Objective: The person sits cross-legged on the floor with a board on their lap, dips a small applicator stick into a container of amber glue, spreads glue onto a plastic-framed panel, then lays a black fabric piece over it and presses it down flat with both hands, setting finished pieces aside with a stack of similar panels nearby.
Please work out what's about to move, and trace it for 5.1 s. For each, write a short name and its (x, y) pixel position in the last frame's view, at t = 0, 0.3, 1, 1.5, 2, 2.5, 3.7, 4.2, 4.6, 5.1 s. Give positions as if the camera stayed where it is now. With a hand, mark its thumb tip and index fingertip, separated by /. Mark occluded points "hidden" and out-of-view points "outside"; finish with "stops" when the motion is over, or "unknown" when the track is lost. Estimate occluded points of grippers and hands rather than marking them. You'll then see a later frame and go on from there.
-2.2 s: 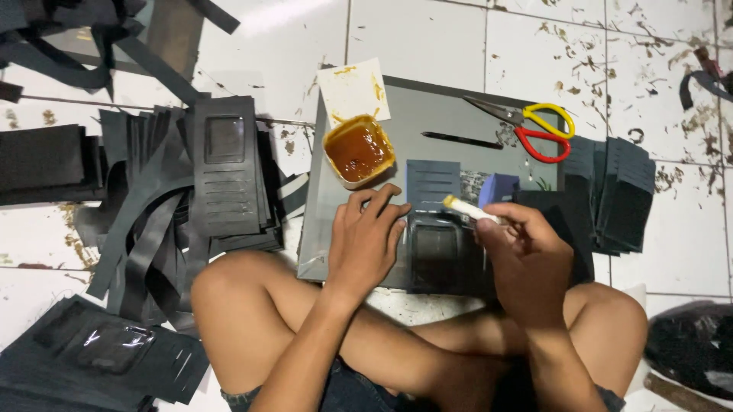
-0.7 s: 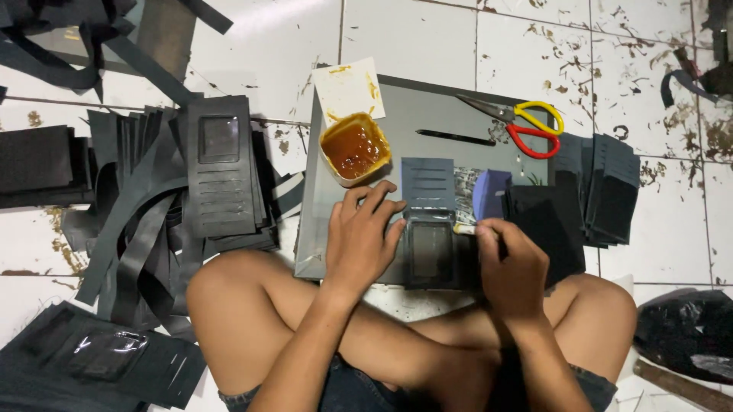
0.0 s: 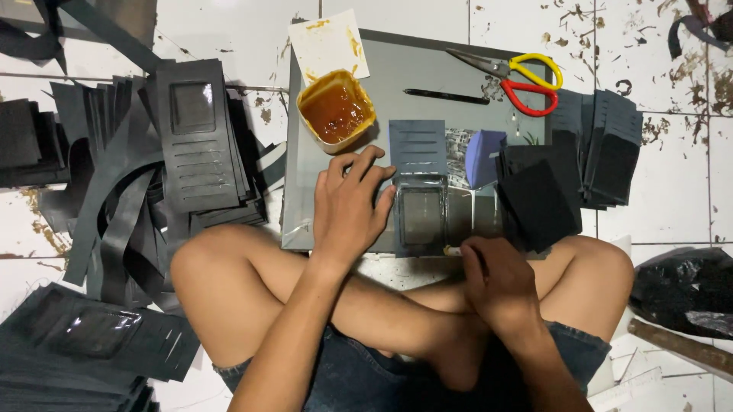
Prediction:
white glue applicator stick: (462, 252) (444, 252) (414, 208) (407, 245) (459, 247) (442, 256) (458, 179) (468, 96) (464, 106) (463, 111)
left hand: (393, 190)/(392, 175) (392, 189)/(390, 175) (379, 182)/(392, 175) (374, 182)/(392, 174) (387, 184)/(391, 175) (387, 182)/(392, 175) (378, 184)/(399, 168) stops
right hand: (462, 245)/(463, 241) (444, 249)/(445, 247) (420, 206)/(421, 206) (409, 240)/(408, 237) (472, 249)/(474, 242) (448, 248)/(449, 245) (461, 197)/(470, 191) (467, 115)/(467, 109) (469, 119)/(467, 109) (461, 122)/(465, 106)

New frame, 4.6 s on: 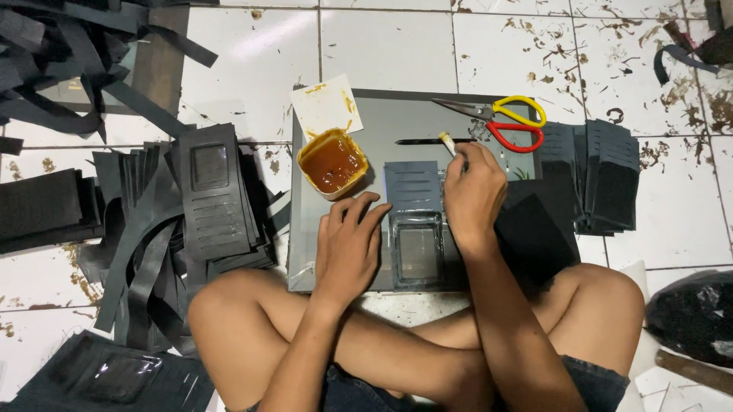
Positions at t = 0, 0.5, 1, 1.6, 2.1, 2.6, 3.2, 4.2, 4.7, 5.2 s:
black fabric piece: (536, 237) (536, 237) (536, 237) (536, 237) (536, 237) (536, 237) (542, 244) (421, 325) (409, 270) (404, 265)
left hand: (376, 226)/(391, 209) (378, 228)/(391, 210) (377, 229)/(389, 211) (375, 229)/(388, 210) (365, 228)/(376, 196) (362, 226)/(373, 202) (366, 291)/(369, 281) (398, 335)/(397, 329) (388, 277)/(388, 281) (386, 264)/(373, 274)
right hand: (458, 158)/(455, 150) (452, 162)/(453, 147) (453, 155)/(454, 151) (420, 181)/(411, 176) (418, 184)/(409, 173) (447, 202)/(439, 200) (543, 269)/(550, 260) (449, 335)/(440, 326) (433, 277)/(430, 277) (426, 268)/(430, 272)

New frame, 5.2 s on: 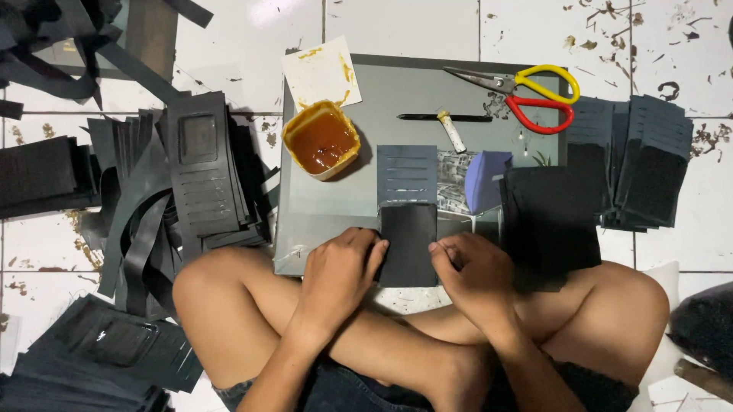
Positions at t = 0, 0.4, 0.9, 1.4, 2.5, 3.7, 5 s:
left hand: (386, 243)/(374, 253) (386, 243)/(372, 252) (385, 244)/(372, 249) (385, 243)/(370, 250) (385, 241)/(369, 245) (363, 219)/(390, 210) (359, 213)/(383, 206)
right hand: (432, 250)/(437, 254) (432, 248)/(439, 258) (433, 249)/(441, 260) (431, 248)/(441, 261) (432, 248)/(449, 251) (415, 300)/(385, 263) (404, 251)/(385, 212)

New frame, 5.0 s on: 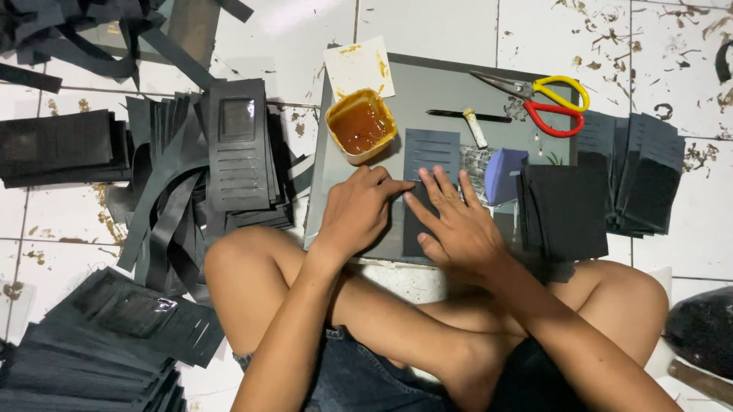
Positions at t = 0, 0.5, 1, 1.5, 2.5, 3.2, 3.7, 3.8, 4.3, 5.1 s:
left hand: (383, 196)/(406, 191) (392, 199)/(408, 190) (410, 209)/(407, 191) (419, 200)/(422, 191) (439, 199)/(449, 183) (442, 208)/(448, 178) (444, 214)/(449, 177) (445, 214)/(449, 177) (435, 200)/(448, 178) (424, 201)/(446, 177)
right hand: (421, 237)/(406, 198) (420, 288)/(406, 242) (433, 241)/(441, 204) (464, 221)/(460, 189) (465, 260)/(448, 231) (460, 296)/(457, 257) (454, 294)/(446, 260) (459, 295)/(450, 263) (456, 293)/(449, 252) (447, 310)/(440, 272)

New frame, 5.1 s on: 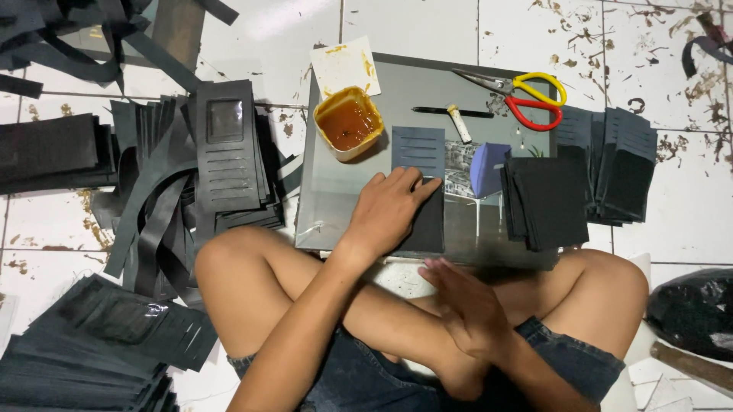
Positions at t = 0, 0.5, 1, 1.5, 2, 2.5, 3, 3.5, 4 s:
gray slotted panel with plastic window: (418, 190) (418, 190) (418, 190) (418, 190) (418, 190) (418, 190) (423, 192) (454, 231) (499, 269)
black fabric piece: (418, 216) (418, 216) (418, 216) (418, 216) (418, 216) (418, 216) (418, 217) (469, 255) (510, 293)
left hand: (414, 200)/(434, 176) (423, 202)/(432, 182) (421, 207)/(434, 188) (422, 205)/(436, 190) (409, 223)/(427, 199) (389, 218)/(413, 196) (368, 199)/(389, 187) (379, 201)/(388, 189) (439, 250)/(482, 257)
right hand: (440, 307)/(433, 268) (475, 290)/(481, 250) (474, 285)/(481, 245) (468, 292)/(468, 253) (451, 267)/(462, 227) (417, 234)/(429, 188) (421, 249)/(416, 216) (479, 283)/(498, 251) (512, 324)/(537, 306)

